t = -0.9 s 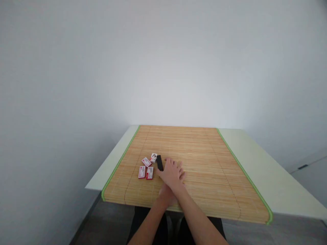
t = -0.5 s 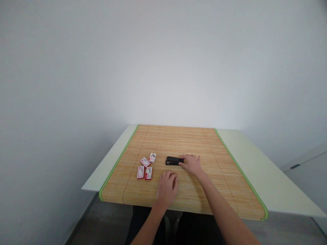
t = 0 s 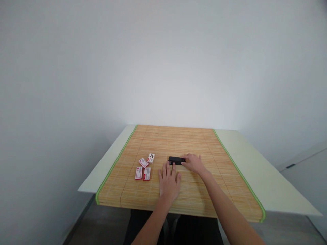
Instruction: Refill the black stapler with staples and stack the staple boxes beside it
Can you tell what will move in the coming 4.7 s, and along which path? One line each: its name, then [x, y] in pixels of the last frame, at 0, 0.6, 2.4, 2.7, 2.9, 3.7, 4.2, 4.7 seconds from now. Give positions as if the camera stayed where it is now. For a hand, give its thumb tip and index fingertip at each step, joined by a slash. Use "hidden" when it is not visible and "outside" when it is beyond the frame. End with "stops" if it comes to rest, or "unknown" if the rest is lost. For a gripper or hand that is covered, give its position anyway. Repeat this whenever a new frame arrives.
black stapler: [177, 161] [177, 161] [184, 162] stops
red and white staple box: [147, 174] [147, 174] [160, 176] [182, 179] [182, 180] [181, 177] [183, 178] [179, 178]
left hand: [180, 175]/[177, 164] [178, 174]/[176, 163] [161, 181]/[162, 173] [178, 186]/[187, 180] [177, 184]/[180, 171] [177, 182]/[176, 175] [171, 182]/[171, 175] [171, 182]/[171, 175]
right hand: [184, 163]/[182, 158] [175, 159]/[174, 155] [205, 167]/[206, 159] [207, 171]/[209, 162] [208, 172]/[212, 164] [189, 181]/[187, 175] [194, 183]/[190, 176] [177, 180]/[176, 178]

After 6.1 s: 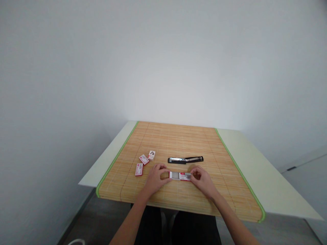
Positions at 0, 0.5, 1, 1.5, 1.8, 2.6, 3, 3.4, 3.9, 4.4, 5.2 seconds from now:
black stapler: [184, 161] [184, 161] [184, 161] [184, 161] [184, 161] [183, 161] [185, 161] [180, 161] [177, 160] [191, 167] [189, 170]
silver strip of staples: [188, 174] [182, 175] [179, 169] [174, 158] [174, 159] [173, 160] hidden hidden hidden hidden hidden
left hand: [171, 180]/[171, 172] [177, 182]/[175, 174] [176, 174]/[173, 171] [172, 165]/[172, 158] [172, 164]/[171, 159] [172, 164]/[171, 159] [171, 164]/[171, 159] [172, 164]/[172, 158] [171, 165]/[172, 157] [181, 183]/[184, 169] [176, 182]/[176, 169]
right hand: [191, 176]/[192, 176] [184, 175]/[184, 176] [184, 171]/[184, 170] [179, 159]/[178, 157] [179, 160]/[177, 158] [179, 164]/[175, 161] [197, 162]/[196, 153] [188, 159]/[187, 154] [177, 162]/[174, 159] [190, 166]/[191, 160] [190, 169]/[188, 163]

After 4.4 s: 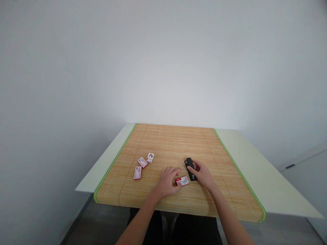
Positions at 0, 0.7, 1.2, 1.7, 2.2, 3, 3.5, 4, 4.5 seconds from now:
black stapler: [191, 169] [189, 171] [185, 173] stops
red and white staple box: [182, 181] [177, 176] [179, 178] [179, 178] [178, 178] hidden hidden hidden hidden
red and white staple box: [143, 163] [143, 163] [143, 163] [143, 163] [143, 162] [179, 175] stops
left hand: [181, 185]/[184, 171] [176, 184]/[176, 171] [182, 188]/[178, 173] [183, 188]/[178, 172] [149, 167]/[142, 158] [181, 185]/[183, 167] [179, 187]/[179, 169] [182, 188]/[181, 169] [183, 189]/[180, 167]
right hand: [190, 167]/[190, 161] [190, 170]/[187, 165] [186, 172]/[183, 166] [187, 173]/[184, 165] [197, 173]/[194, 170] [193, 175]/[192, 171] [191, 177]/[189, 172] [190, 178]/[189, 173] [190, 178]/[191, 170]

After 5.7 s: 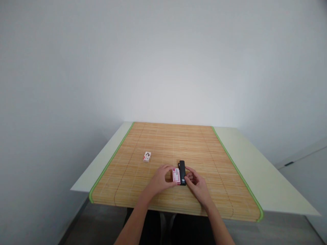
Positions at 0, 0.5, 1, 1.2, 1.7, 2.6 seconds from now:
small white staple box: [147, 157] [147, 157] [147, 157] [147, 157] [160, 159] [176, 164]
left hand: [178, 184]/[178, 168] [179, 185]/[176, 168] [180, 186]/[175, 166] [164, 170]/[162, 161] [161, 154]/[160, 154] [178, 167]/[177, 162]
right hand: [187, 177]/[186, 168] [186, 178]/[186, 168] [186, 177]/[186, 168] [186, 177]/[187, 167] [181, 185]/[185, 166] [180, 186]/[180, 174]

